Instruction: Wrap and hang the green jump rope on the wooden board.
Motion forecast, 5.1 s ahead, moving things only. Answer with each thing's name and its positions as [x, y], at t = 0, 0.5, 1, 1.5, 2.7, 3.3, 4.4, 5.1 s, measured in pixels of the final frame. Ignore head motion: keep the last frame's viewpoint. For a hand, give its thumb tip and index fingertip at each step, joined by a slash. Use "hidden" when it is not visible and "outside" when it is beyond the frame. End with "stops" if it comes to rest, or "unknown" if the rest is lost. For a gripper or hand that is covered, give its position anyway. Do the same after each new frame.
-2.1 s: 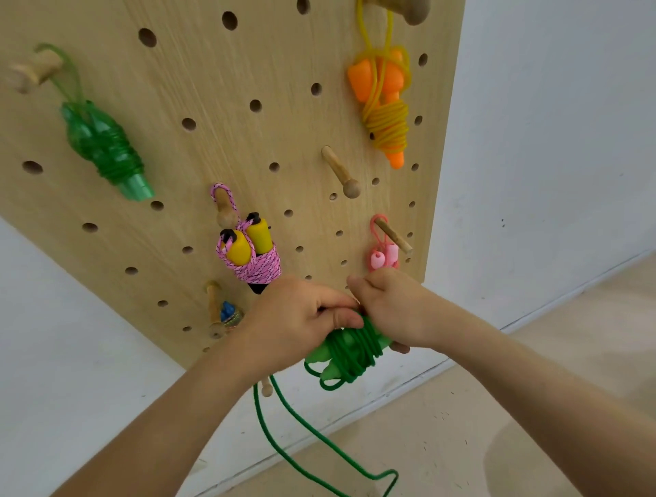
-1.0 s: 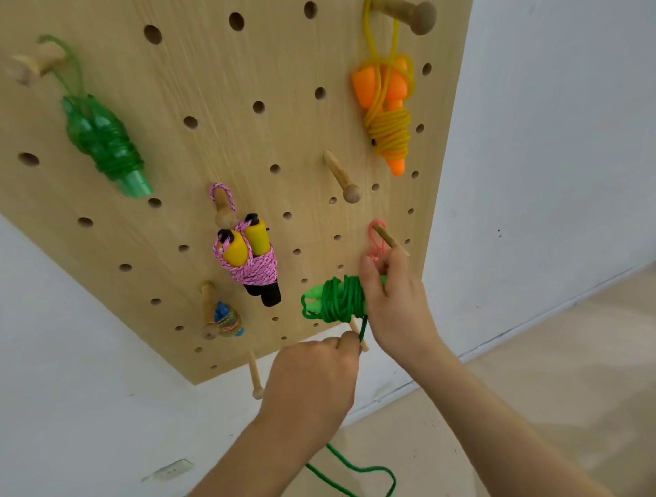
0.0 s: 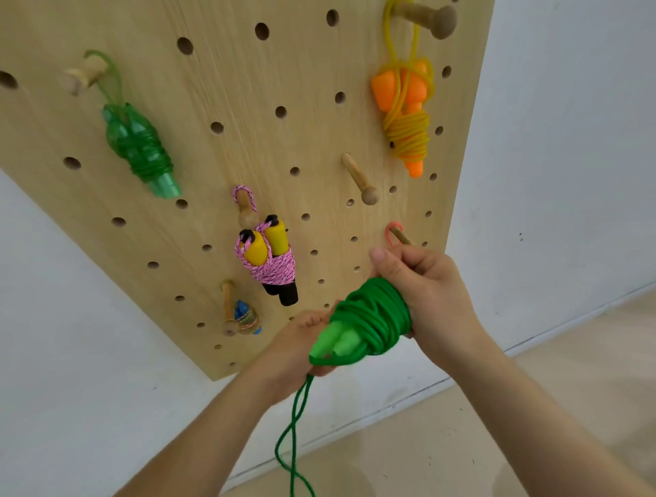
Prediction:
dark green jump rope with bright green handles: [367, 321] [355, 317] [363, 342] [370, 336] [371, 330] [373, 333] [359, 334] [354, 362]
left hand: [355, 326]/[358, 346] [356, 400]/[346, 397] [349, 314]/[343, 309] [354, 313]/[378, 326] [353, 325]/[361, 310] [366, 354]/[342, 344] [370, 361]/[360, 305] [343, 354]/[362, 330]
right hand: [371, 249]/[379, 287] [371, 264]/[384, 280] [355, 281]/[379, 294] [362, 263]/[363, 272] [375, 286]/[366, 288] [340, 357]/[353, 314] [342, 384]/[347, 294] [329, 388]/[356, 355]

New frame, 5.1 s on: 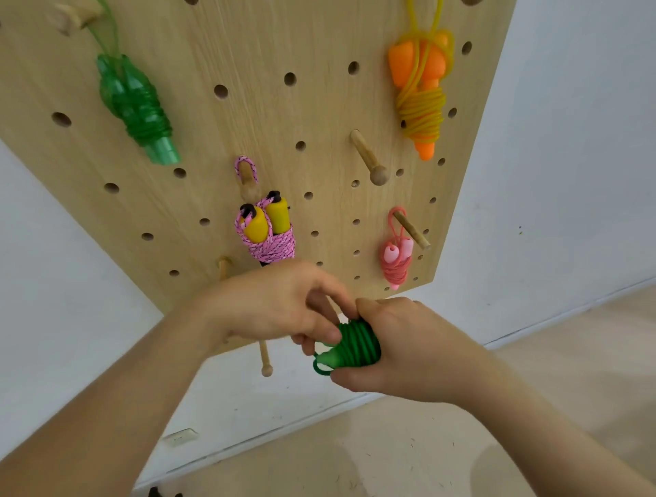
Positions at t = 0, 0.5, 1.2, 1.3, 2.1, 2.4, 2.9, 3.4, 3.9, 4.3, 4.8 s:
dark green jump rope with bright green handles: [356, 344] [400, 293] [392, 303] [390, 306] [374, 314] [382, 321] [364, 297] [370, 294] [375, 288] [360, 312] [352, 309]
left hand: [345, 335]/[365, 313] [345, 300]/[349, 319] [341, 305]/[326, 344] [354, 313]/[316, 343] [323, 260]/[347, 263] [320, 269]/[343, 271] [323, 250]/[325, 248] [343, 279]/[354, 270] [334, 306]/[335, 270] [289, 259]/[303, 248] [314, 253]/[325, 262]
right hand: [329, 369]/[358, 337] [376, 309]/[392, 289] [380, 316]/[398, 300] [380, 317]/[396, 298] [346, 320]/[359, 316] [349, 319]/[360, 323] [332, 307]/[372, 311] [340, 300]/[383, 311] [353, 289]/[350, 289] [331, 337]/[347, 322] [335, 322]/[348, 294]

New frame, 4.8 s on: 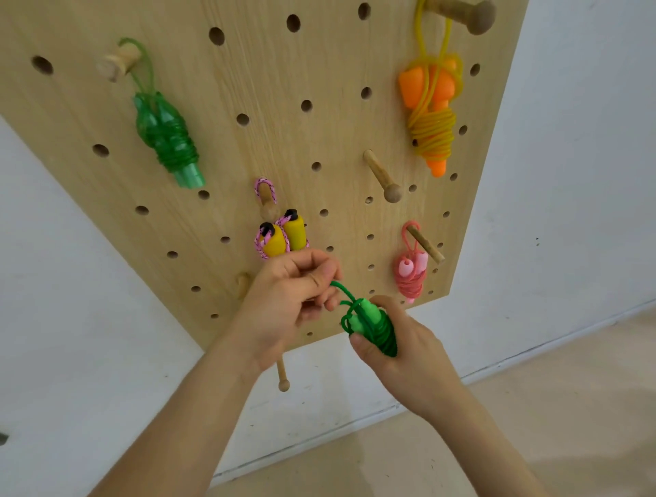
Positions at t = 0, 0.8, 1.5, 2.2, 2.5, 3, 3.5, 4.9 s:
dark green jump rope with bright green handles: [371, 325] [298, 298] [388, 207] [381, 190] [371, 206] [324, 253] hidden hidden
left hand: [331, 270]/[343, 279] [312, 289]/[320, 301] [384, 183]/[393, 178] [361, 209]/[368, 171] [355, 207]/[357, 177] [132, 475]/[153, 470] outside outside
right hand: [352, 337]/[364, 309] [365, 272]/[361, 279] [411, 196]/[397, 208] [375, 223]/[374, 201] [372, 235]/[367, 202] [230, 393]/[212, 394] outside outside

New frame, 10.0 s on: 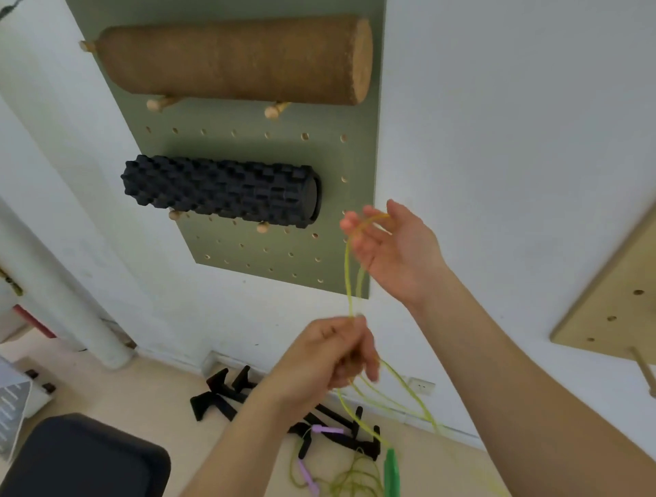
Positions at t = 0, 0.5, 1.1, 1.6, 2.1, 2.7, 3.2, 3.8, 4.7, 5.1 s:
yellow-green jump rope with translucent green handles: [371, 379] [370, 361] [356, 332] [417, 342] [460, 390] [469, 354] [453, 398] [520, 387] outside outside
left hand: [373, 316]/[372, 352] [358, 236]/[377, 254] [370, 275]/[392, 295] [412, 269]/[429, 300] [309, 188]/[333, 194] [479, 397]/[505, 435] [438, 282]/[468, 289] [464, 333]/[475, 321] outside outside
right hand: [381, 207]/[362, 217] [397, 289]/[370, 302] [468, 284]/[489, 277] [450, 282]/[434, 294] [467, 301]/[453, 333] [508, 258]/[482, 253] [434, 310]/[412, 324] [445, 373]/[444, 347] outside outside

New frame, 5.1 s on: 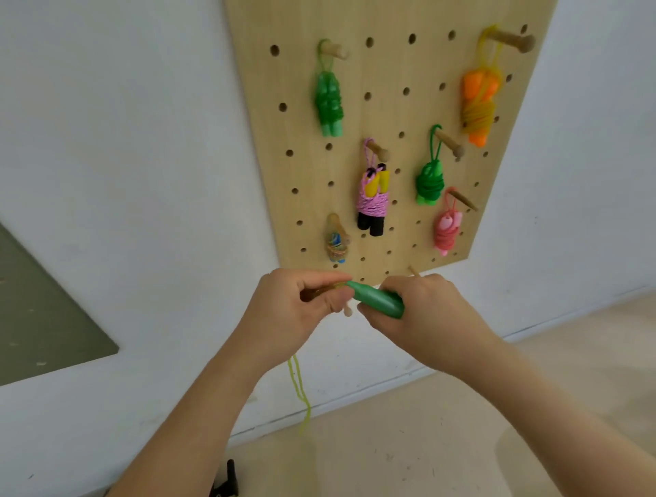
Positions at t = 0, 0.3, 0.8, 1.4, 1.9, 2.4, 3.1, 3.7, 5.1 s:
yellow-green jump rope with translucent green handles: [375, 299] [435, 289] [456, 275] [459, 310] [444, 331] [455, 289] [427, 317] [452, 330] [435, 287]
left hand: [351, 289]/[358, 277] [393, 272]/[411, 271] [423, 261]/[439, 268] [454, 301]/[451, 305] [451, 322]/[454, 312] [450, 288]/[459, 288] [402, 370]/[404, 356] [422, 327]/[425, 323] [406, 339]/[423, 334]
right hand: [360, 299]/[390, 309] [426, 293]/[438, 312] [469, 250]/[434, 267] [450, 266]/[444, 308] [428, 334]/[444, 339] [476, 290]/[480, 293] [423, 332]/[448, 324] [456, 343]/[470, 330] [450, 250]/[469, 282]

